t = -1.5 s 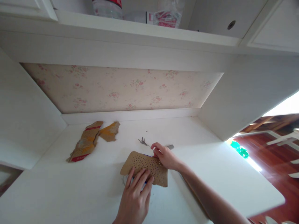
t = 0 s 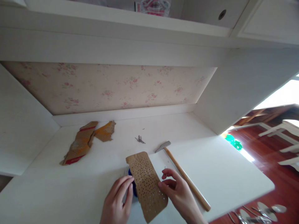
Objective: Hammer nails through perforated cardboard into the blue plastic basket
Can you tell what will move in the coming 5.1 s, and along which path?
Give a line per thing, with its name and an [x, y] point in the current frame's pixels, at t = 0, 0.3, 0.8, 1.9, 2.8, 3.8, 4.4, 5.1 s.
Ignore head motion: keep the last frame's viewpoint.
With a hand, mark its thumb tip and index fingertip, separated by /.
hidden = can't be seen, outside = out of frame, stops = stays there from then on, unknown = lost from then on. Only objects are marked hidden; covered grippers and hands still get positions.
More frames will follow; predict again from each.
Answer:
wooden-handled hammer: [180, 169] [180, 169] [180, 169] [180, 169] [176, 165] [173, 170] [176, 170] [167, 178]
metal nail: [165, 168] [167, 166] [152, 163] [146, 162] [146, 165] [146, 165] [148, 164] [148, 164]
left hand: [129, 187]/[133, 180] [131, 185]/[135, 179] [149, 171]/[150, 158] [145, 173]/[149, 156] [146, 165]/[146, 162] [146, 165]/[147, 162] [148, 165]/[149, 162] [149, 164]/[152, 167]
right hand: [159, 182]/[162, 175] [165, 173]/[163, 170] [155, 161]/[150, 162] [150, 167]/[143, 168] [174, 163]/[174, 158] [169, 168]/[171, 179] [170, 171]/[173, 182] [165, 184]/[168, 192]

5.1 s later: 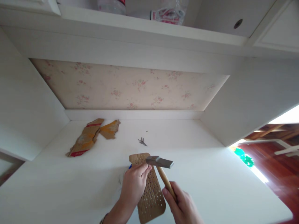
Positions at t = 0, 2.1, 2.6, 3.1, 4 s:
left hand: [149, 167]/[152, 170] [149, 168]/[151, 173] [149, 169]/[149, 177] [151, 173]/[150, 168] [149, 172]/[146, 155]

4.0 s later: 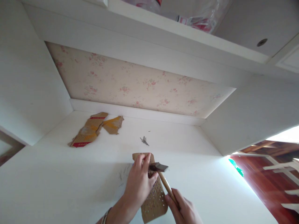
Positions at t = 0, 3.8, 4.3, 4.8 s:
wooden-handled hammer: [168, 188] [179, 191] [186, 194] [183, 200]
metal nail: hidden [136, 169] [139, 167] [148, 167]
left hand: [153, 171]/[152, 154] [134, 169]/[133, 163] [138, 166]/[136, 162] [150, 164]/[149, 160]
right hand: [169, 196]/[169, 204] [171, 195]/[173, 206] [175, 201]/[177, 207] [173, 208]/[174, 214]

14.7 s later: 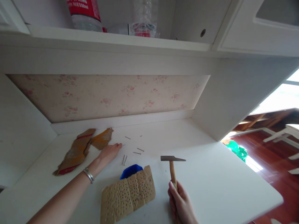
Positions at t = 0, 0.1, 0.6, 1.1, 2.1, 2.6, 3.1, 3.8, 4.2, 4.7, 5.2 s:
wooden-handled hammer: [174, 178] [174, 178] [174, 179] [173, 178] [173, 176] [174, 178] [175, 179] [176, 187] [175, 185] stops
metal nail: [122, 145] [120, 144] [125, 175] [135, 190] hidden hidden hidden [134, 186] [141, 173] stops
left hand: [118, 149]/[120, 149] [117, 147]/[118, 148] [125, 172]/[123, 175] [133, 188]/[136, 184] unknown

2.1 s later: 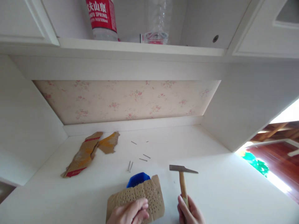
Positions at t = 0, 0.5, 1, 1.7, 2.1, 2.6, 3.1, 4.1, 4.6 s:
perforated cardboard: [136, 199] [136, 199] [136, 199] [136, 199] [136, 199] [136, 199] [136, 199] [139, 212] [139, 212]
wooden-handled hammer: [184, 189] [185, 191] [186, 193] [188, 202] [186, 199] [185, 199] [185, 199] [175, 210] [174, 210]
metal nail: hidden hidden hidden [143, 199] [150, 184] [150, 182] [150, 182] [151, 185] [151, 186]

